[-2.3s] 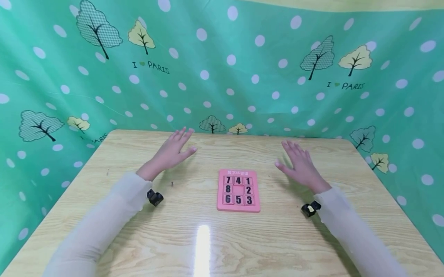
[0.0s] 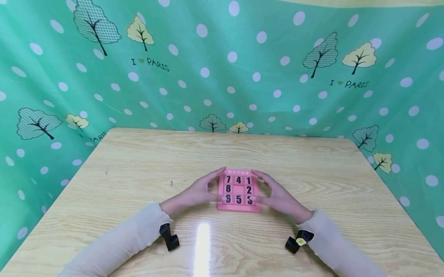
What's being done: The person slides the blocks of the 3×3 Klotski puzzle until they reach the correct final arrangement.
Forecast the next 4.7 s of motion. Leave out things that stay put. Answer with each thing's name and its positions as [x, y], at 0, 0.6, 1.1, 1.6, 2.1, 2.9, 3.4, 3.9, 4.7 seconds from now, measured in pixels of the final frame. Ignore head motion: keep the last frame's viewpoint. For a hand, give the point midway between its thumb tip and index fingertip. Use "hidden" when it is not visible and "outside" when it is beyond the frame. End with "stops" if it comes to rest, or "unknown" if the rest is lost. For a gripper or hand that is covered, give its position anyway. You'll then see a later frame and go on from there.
pink number 5 tile: [239, 199] [239, 199] [239, 199] [239, 199] [239, 200] [239, 200] [238, 197] [239, 193] [239, 190]
right hand: [249, 185] [244, 192] [243, 197] [239, 198] [238, 201] [238, 201] [237, 199] [237, 194] [237, 191]

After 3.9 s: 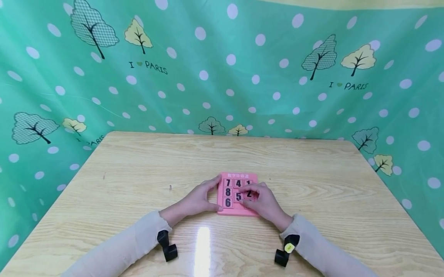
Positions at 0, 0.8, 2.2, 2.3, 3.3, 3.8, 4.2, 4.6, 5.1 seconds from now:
right hand: [237, 198] [237, 195] [244, 194] [246, 194] [253, 205] [253, 205] [252, 206] stops

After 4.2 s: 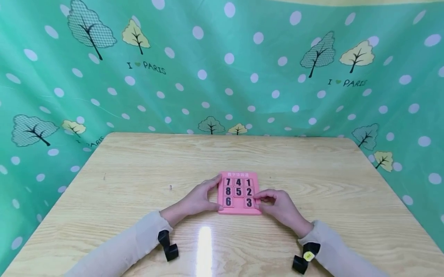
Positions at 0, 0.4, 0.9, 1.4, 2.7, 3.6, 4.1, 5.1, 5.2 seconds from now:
pink number 3 tile: [249, 202] [249, 203] [245, 203] [242, 203] stops
right hand: [253, 204] [253, 205] [249, 206] [246, 205] [249, 197] [251, 194] [251, 195] [252, 197] [252, 199]

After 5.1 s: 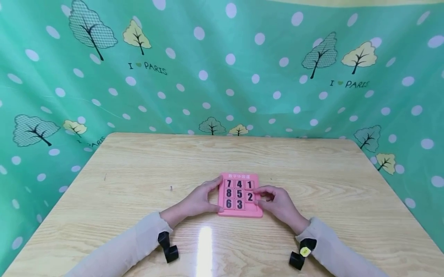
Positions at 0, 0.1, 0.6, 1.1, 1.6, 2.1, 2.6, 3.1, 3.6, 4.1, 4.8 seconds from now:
pink number 1 tile: [250, 185] [250, 185] [250, 185] [250, 185] [250, 185] [250, 185] [249, 185] [250, 185] [250, 187] [250, 192] [250, 194]
right hand: [252, 199] [253, 200] [253, 205] [253, 207] [253, 203] [253, 189] [251, 186] [250, 186] [250, 189] [251, 192] [252, 194]

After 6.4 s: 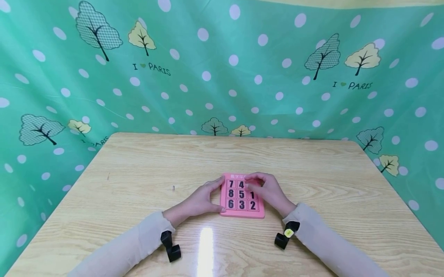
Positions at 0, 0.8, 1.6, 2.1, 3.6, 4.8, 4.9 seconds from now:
pink number 4 tile: [241, 184] [241, 184] [242, 184] [242, 184] [251, 185] stops

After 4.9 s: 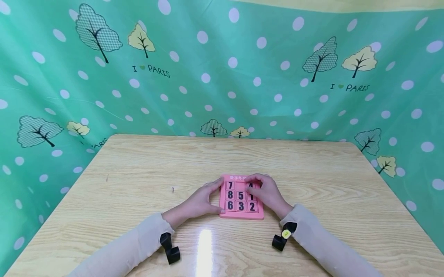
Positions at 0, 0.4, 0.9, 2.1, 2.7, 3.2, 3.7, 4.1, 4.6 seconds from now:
right hand: [242, 186] [236, 184] [228, 184] [224, 184] [223, 184] [223, 184] [225, 185] [229, 186] [230, 185]

